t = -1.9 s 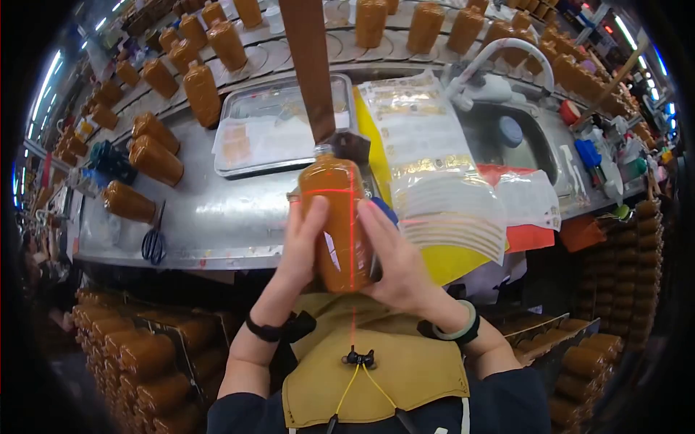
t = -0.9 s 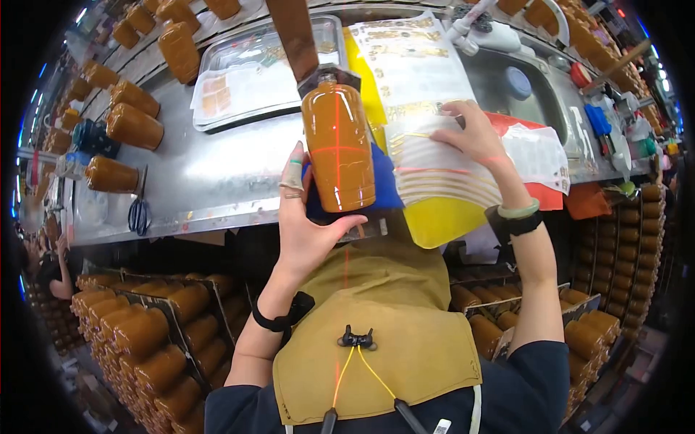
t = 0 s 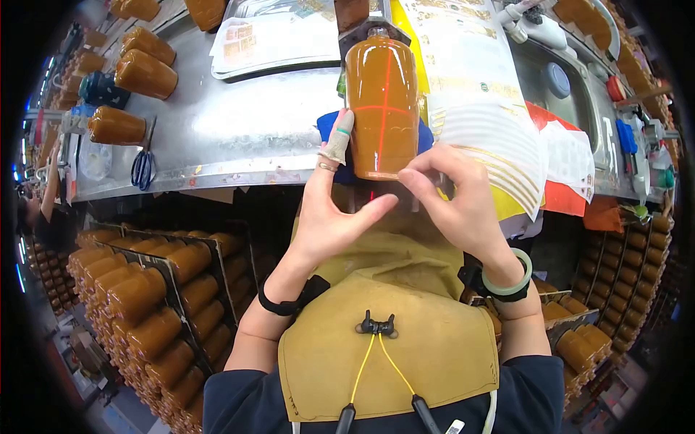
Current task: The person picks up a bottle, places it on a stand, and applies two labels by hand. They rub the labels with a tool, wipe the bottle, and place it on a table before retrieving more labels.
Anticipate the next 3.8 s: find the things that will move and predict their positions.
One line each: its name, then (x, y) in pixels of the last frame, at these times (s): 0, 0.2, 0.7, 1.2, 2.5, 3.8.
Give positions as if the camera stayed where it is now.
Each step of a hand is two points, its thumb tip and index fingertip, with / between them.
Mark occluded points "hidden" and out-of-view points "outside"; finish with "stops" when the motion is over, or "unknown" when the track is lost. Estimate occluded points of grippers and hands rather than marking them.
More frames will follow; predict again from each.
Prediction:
thin gold strip decal: (383, 176) (386, 176) (387, 176) (386, 177) (396, 175) (400, 174)
left hand: (387, 195)/(349, 115) (372, 172)/(348, 118) (371, 170)/(343, 115) (371, 170)/(341, 115) (368, 173)/(361, 172) (377, 169)/(375, 160)
right hand: (408, 178)/(414, 177) (410, 178)/(419, 176) (411, 178)/(419, 177) (408, 175)/(421, 179) (432, 176)/(437, 175) (429, 174)/(435, 175)

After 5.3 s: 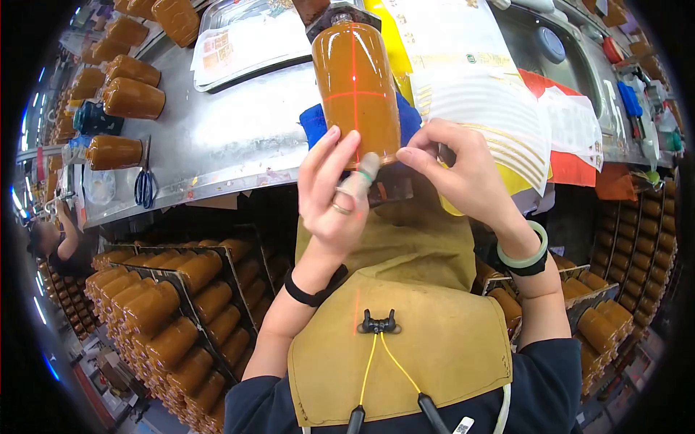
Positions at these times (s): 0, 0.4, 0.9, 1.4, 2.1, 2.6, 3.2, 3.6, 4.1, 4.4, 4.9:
brown ceramic bottle: (356, 93) (357, 93) (355, 93) (356, 94) (358, 89) (372, 90) (373, 91) (375, 91) (376, 93) (373, 91) (366, 91)
dark flat scraper: (445, 155) (438, 156) (429, 145) (429, 146) hidden hidden hidden hidden hidden hidden hidden
translucent white cover sheet: (572, 127) (572, 127) (572, 127) (572, 127) (572, 127) (572, 127) (568, 125) (635, 219) hidden hidden hidden
gold character decal with red logo: hidden hidden hidden hidden hidden hidden hidden hidden hidden (543, 69) (537, 87)
left hand: (368, 161)/(364, 144) (357, 160)/(352, 149) (348, 162)/(350, 152) (347, 163)/(349, 150) (367, 157)/(381, 149) (395, 158)/(362, 89) (397, 159)/(359, 85) (401, 160)/(362, 85) (396, 159)/(362, 85) (395, 159)/(358, 85) (389, 163)/(337, 88)
right hand: (406, 154)/(415, 155) (399, 155)/(410, 156) (385, 149)/(401, 146) (390, 153)/(397, 149) (427, 128)/(416, 139) (520, 105)/(518, 103) (597, 106)/(594, 97) (665, 219)/(663, 219) (609, 140)/(617, 131) (539, 44)/(534, 42) (546, 101)/(543, 80)

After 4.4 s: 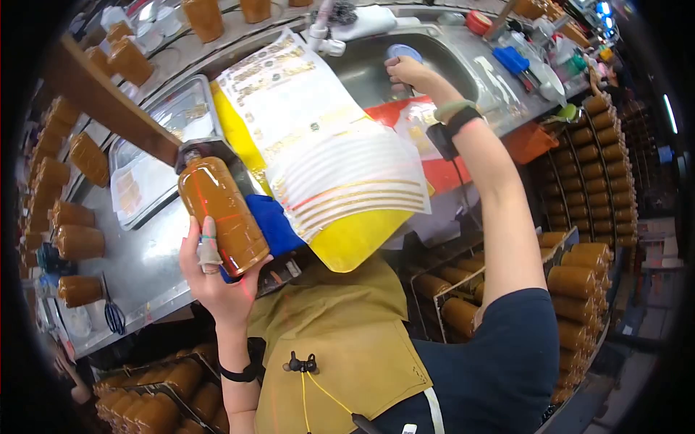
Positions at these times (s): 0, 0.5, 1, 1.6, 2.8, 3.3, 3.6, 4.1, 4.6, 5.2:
brown ceramic bottle: (223, 215) (220, 215) (221, 214) (207, 218) (211, 213) (211, 213) (213, 214) (210, 211) (206, 209) (205, 208)
dark flat scraper: hidden hidden hidden (219, 138) (242, 182) (243, 180) (242, 180) (235, 161) (236, 155) (230, 161)
gold character decal with red logo: (400, 89) (394, 113) (283, 131) (207, 200) (211, 203) (211, 202) (213, 204) (212, 203) stops
left hand: (264, 254)/(205, 221) (261, 259)/(197, 226) (244, 261)/(194, 228) (209, 218)/(193, 192) (195, 204)/(189, 184) (190, 201)/(189, 182) unknown
right hand: (386, 68)/(383, 68) (407, 121)/(400, 101) (292, 112)/(293, 107) (194, 160)/(203, 153) (210, 199)/(217, 155) (212, 196)/(217, 156) (212, 195)/(217, 155) (202, 176)/(213, 154) stops

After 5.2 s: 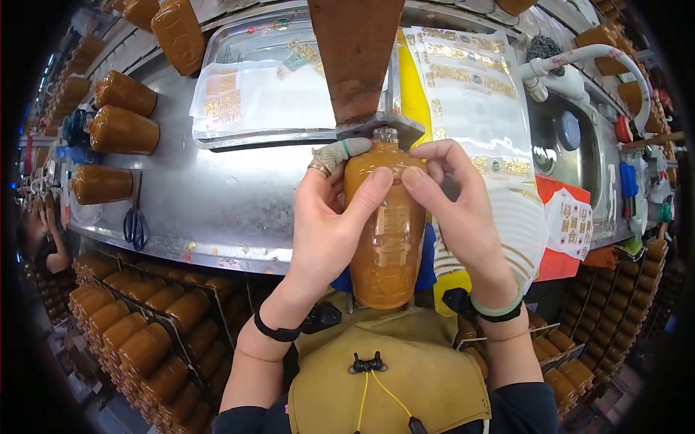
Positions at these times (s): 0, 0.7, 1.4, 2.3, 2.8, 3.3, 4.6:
brown ceramic bottle: (386, 226) (385, 231) (384, 235) (385, 241) (384, 241) (385, 238) (384, 228)
dark flat scraper: (450, 188) (428, 149) (452, 211) (462, 214) (462, 202) (439, 207) (448, 216)
gold character decal with red logo: (393, 220) (393, 222) (393, 223) (393, 223) (393, 223) (393, 223) (379, 210)
left hand: (384, 174)/(369, 144) (357, 189)/(348, 145) (383, 213)/(351, 155) (398, 245)/(356, 173) (405, 249)/(362, 175) (382, 240)/(355, 179) (365, 235)/(358, 192)
right hand: (407, 178)/(415, 153) (446, 140)/(414, 128) (404, 219)/(420, 157) (475, 195)/(464, 151) (475, 201)/(473, 171) (456, 208)/(447, 184) (446, 210)/(470, 196)

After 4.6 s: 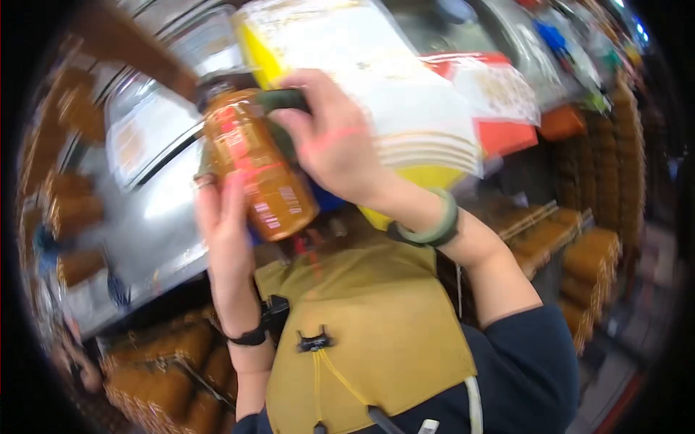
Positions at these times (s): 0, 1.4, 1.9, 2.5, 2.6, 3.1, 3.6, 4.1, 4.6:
brown ceramic bottle: (257, 163) (252, 164) (245, 163) (242, 165) (241, 165) (249, 161) (255, 162) stops
dark flat scraper: (282, 114) (228, 159) (247, 31) (213, 78) (265, 59) hidden hidden hidden hidden
gold band decal with green emblem: hidden hidden hidden hidden hidden (310, 8) (355, 18) (244, 176) (274, 206)
left hand: (237, 174)/(225, 146) (169, 200)/(198, 157) (269, 168)/(229, 117) (158, 205)/(197, 145) (181, 194)/(207, 151) (282, 166)/(236, 146) (275, 180)/(230, 145) (140, 220)/(204, 111) (238, 216)/(227, 198)
right hand: (282, 112)/(285, 84) (246, 153)/(223, 145) (250, 22)/(237, 5) (227, 85)/(217, 63) (247, 66)/(250, 36) outside (381, 12)/(394, 7) (202, 129)/(232, 127) (307, 183)/(318, 179)

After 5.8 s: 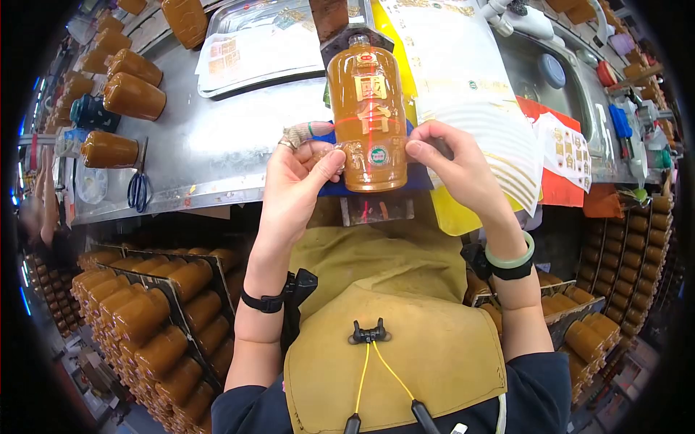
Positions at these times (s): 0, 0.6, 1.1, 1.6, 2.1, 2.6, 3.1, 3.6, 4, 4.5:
dark flat scraper: hidden hidden (457, 136) (444, 154) (429, 165) (400, 152) (441, 138) (440, 149) (442, 159) (412, 165)
gold character decal with red logo: (371, 93) (371, 93) (371, 93) (371, 93) (368, 89) (345, 97) (356, 95) (368, 93) hidden hidden
gold band decal with green emblem: (378, 155) (378, 155) (378, 156) (379, 156) (379, 146) (346, 158) (372, 154) (371, 156) (371, 153) (378, 155)
left hand: (340, 153)/(330, 128) (341, 154)/(330, 128) (341, 154)/(328, 127) (314, 152)/(297, 127) (384, 199)/(351, 144) (367, 179)/(334, 124) (369, 175)/(336, 120) (376, 185)/(345, 131) (365, 174)/(329, 112) (363, 183)/(345, 133)
right hand: (411, 147)/(407, 148) (410, 146)/(408, 147) (457, 118)/(451, 95) (402, 177)/(417, 111) (382, 187)/(410, 97) (417, 133)/(411, 111) (448, 120)/(447, 107) (447, 129)/(446, 116) (446, 142)/(442, 128) (413, 141)/(413, 127)

